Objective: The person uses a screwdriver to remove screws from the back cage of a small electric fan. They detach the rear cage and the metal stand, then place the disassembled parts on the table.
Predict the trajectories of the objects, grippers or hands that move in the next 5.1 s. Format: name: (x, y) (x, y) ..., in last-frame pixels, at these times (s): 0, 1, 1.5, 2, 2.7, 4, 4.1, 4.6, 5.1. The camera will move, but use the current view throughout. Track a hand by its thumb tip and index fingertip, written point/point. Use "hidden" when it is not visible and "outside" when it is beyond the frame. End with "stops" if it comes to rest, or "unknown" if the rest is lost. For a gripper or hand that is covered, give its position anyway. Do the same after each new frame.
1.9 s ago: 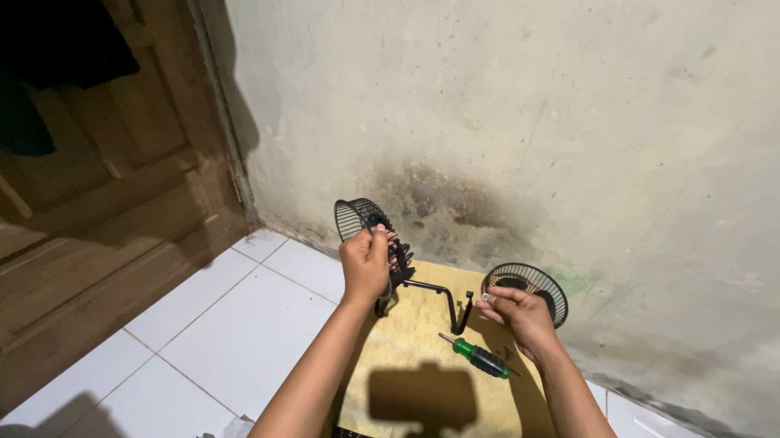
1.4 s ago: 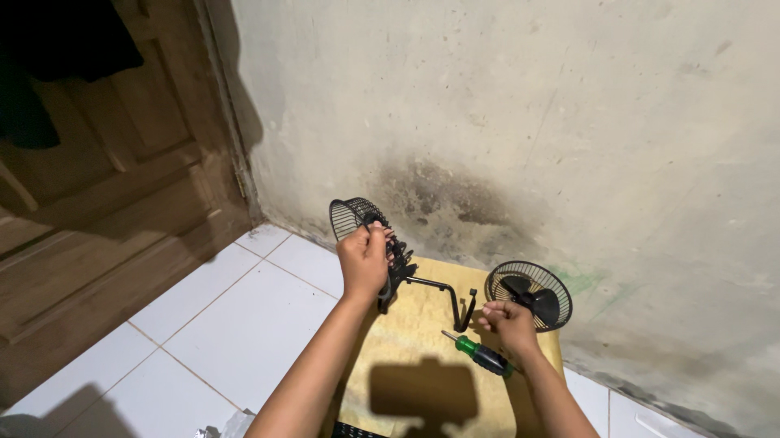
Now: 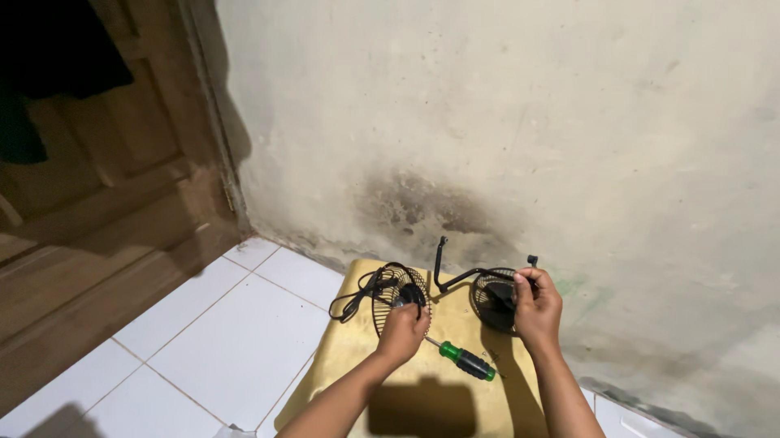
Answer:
black rear fan cage with motor and cord: (400, 299) (424, 322) (430, 326) stops
black metal fan stand: (478, 271) (486, 261) (470, 261) (465, 256) (452, 249) (469, 256) (465, 253) (485, 252) (496, 261)
left hand: (429, 310)/(418, 321) (435, 273)/(420, 267) (416, 246)/(413, 220) (413, 250)/(421, 228) (416, 248)/(424, 228) (421, 250)/(426, 231) (420, 246)/(423, 226) (415, 240)/(421, 218) (417, 240)/(428, 221)
right hand: (517, 277)/(516, 276) (523, 275)/(523, 273) (534, 273)/(533, 271) (542, 268)/(543, 266) (527, 266)/(528, 264) (518, 281)/(510, 275) (526, 299)/(516, 297) (529, 318)/(522, 319) (546, 281)/(539, 279)

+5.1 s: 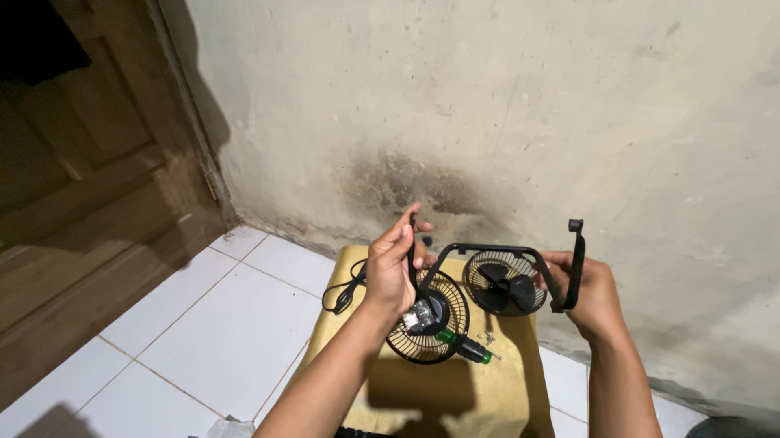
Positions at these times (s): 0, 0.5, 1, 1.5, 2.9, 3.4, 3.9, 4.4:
black rear fan cage with motor and cord: (427, 316) (427, 316) (427, 316) (427, 316) (427, 316) (422, 314) (424, 291) (413, 278)
black metal fan stand: (494, 248) (479, 244) (448, 234) (427, 222) (390, 199) (382, 197) (378, 196) (378, 202)
left hand: (407, 226)/(418, 204) (398, 225)/(407, 204) (371, 220)/(378, 198) (341, 214)/(347, 190) (309, 201)/(314, 176) (302, 200)/(305, 176) (292, 202)/(296, 178) (297, 206)/(300, 183)
right hand: (545, 263)/(538, 261) (523, 289)/(519, 285) (479, 328)/(476, 328) (480, 316)/(476, 317) (403, 333)/(408, 335) (452, 285)/(465, 296) (451, 266)/(464, 279) (433, 269)/(455, 254)

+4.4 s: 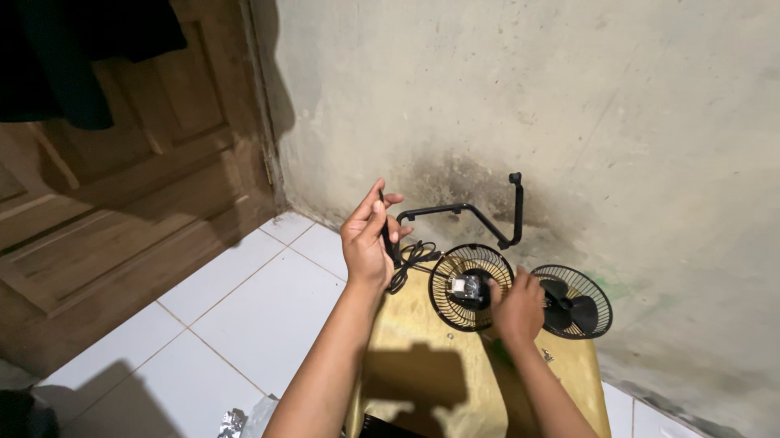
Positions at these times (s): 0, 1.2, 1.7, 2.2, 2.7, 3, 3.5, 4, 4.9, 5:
black rear fan cage with motor and cord: (472, 287) (488, 294) stops
black metal fan stand: (458, 208) (492, 231) (505, 248) (513, 247) (518, 257) (507, 264) (509, 270) (512, 272) (530, 272) (538, 272)
left hand: (378, 203)/(381, 180) (407, 213)/(412, 193) (424, 225)/(430, 205) (431, 225)/(436, 204) (440, 228)/(450, 209) (430, 237)/(441, 219) (423, 254)/(434, 244) (439, 288)/(432, 262) (449, 327)/(446, 294) (440, 332)/(439, 305)
right hand: (493, 280)/(519, 268) (532, 334)/(528, 333) (523, 343)/(519, 335) (521, 346)/(518, 341) (558, 343)/(555, 344) (606, 295)/(580, 290) (574, 307)/(569, 286) (568, 319)/(564, 300) (596, 330)/(595, 317) (600, 334)/(600, 322)

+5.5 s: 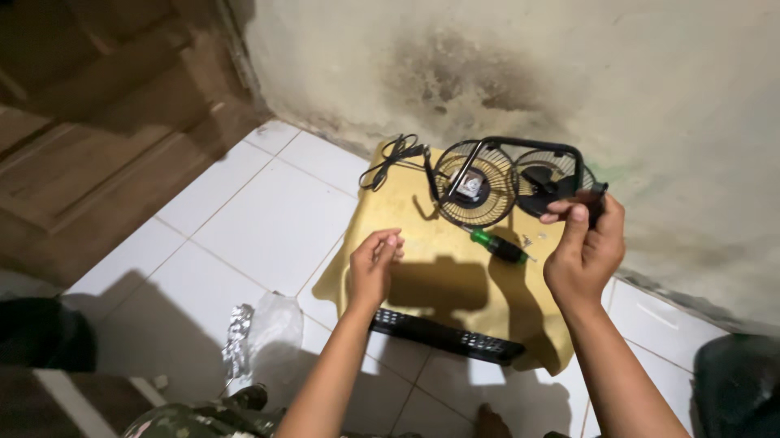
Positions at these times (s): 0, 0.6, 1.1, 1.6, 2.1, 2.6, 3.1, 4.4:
black metal fan stand: (518, 142) (561, 129) (564, 91) (561, 111) (566, 118) (546, 124) (540, 135) (445, 137)
left hand: (393, 241)/(398, 235) (334, 273)/(344, 274) (405, 330)/(410, 331) (365, 274)/(358, 275) (359, 276)/(347, 274) (414, 324)/(400, 312) (382, 338)/(388, 325) (296, 263)/(289, 258)
right hand: (578, 207)/(579, 195) (633, 199)/(635, 195) (634, 154)/(635, 146) (618, 169)/(617, 161) (619, 175)/(619, 168) (603, 174)/(601, 168) (596, 190)/(597, 182) (505, 174)/(503, 162)

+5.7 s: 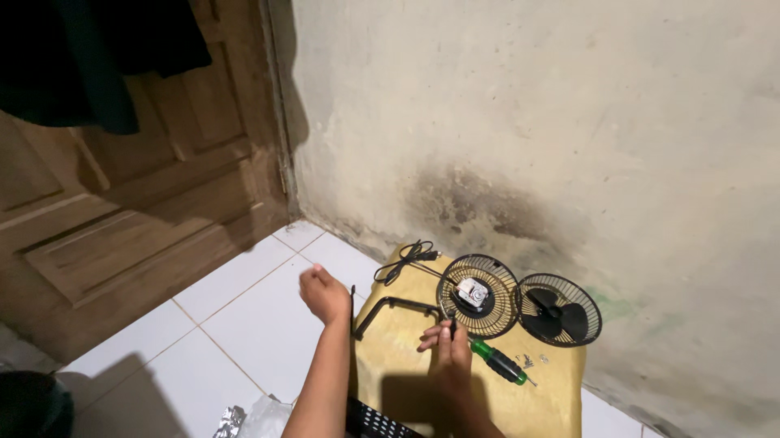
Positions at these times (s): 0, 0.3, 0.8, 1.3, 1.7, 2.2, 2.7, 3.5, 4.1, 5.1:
black metal fan stand: (402, 303) (416, 316) (421, 323) (420, 313) (437, 292) stops
green and black screwdriver: (497, 360) (497, 360) (497, 360) (497, 360) (497, 360) (497, 360) (506, 344) (518, 342) (465, 266) (436, 295)
left hand: (319, 265)/(319, 270) (402, 267)/(401, 261) (481, 319)/(479, 294) (471, 332)/(455, 300) (465, 347)/(458, 330) (469, 341)/(460, 327) (512, 396)/(530, 378) (493, 357)/(508, 340) (447, 271)/(433, 256) (450, 294)/(435, 295)
right hand: (445, 328)/(438, 323) (448, 337)/(442, 335) (482, 331)/(483, 309) (546, 355)/(544, 351) (524, 372)/(519, 370) (521, 361)/(521, 360) (552, 357)/(551, 353) (577, 362)/(571, 355) (578, 359)/(568, 356) (542, 338)/(537, 352)

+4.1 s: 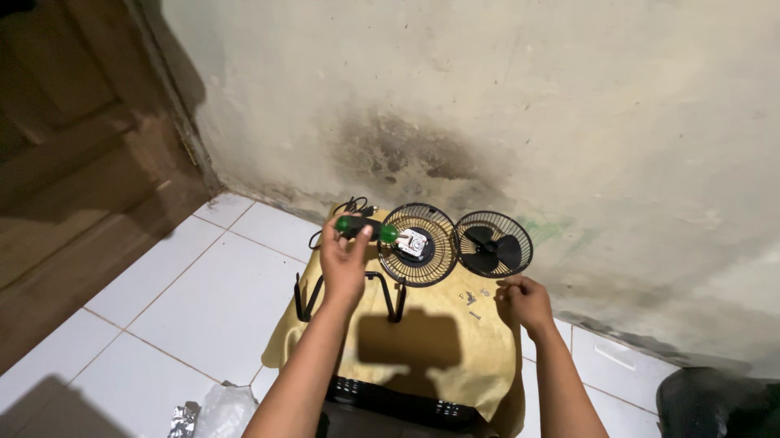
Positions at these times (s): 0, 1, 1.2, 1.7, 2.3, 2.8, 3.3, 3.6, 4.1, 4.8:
black rear fan cage with motor and cord: (418, 245) (418, 245) (417, 246) (409, 236) (404, 211) (398, 211) (403, 220) (405, 228) (408, 237) (409, 243)
black front fan cage with blades: (492, 245) (492, 245) (492, 245) (492, 243) (492, 247) (521, 231) (498, 244) (489, 246) (485, 245) (491, 250)
green and black screwdriver: (367, 229) (358, 257) (367, 254) (358, 253) (355, 240) (353, 240) (358, 242) (363, 247) (365, 250) (356, 262)
left hand: (369, 227)/(352, 213) (383, 248)/(368, 251) (391, 252)/(376, 252) (376, 242)/(368, 242) (369, 229)/(365, 231) (365, 228)/(361, 232) (370, 234)/(365, 236) (376, 239)/(368, 242) (380, 246)/(369, 244) (380, 244)/(366, 247)
right hand: (512, 286)/(502, 285) (477, 273)/(474, 288) (473, 273)/(467, 283) (502, 273)/(495, 279) (515, 271)/(508, 284) (544, 259)/(539, 271) (525, 269)/(523, 282) (515, 269)/(513, 285) (503, 266)/(500, 268) (444, 296)/(450, 292)

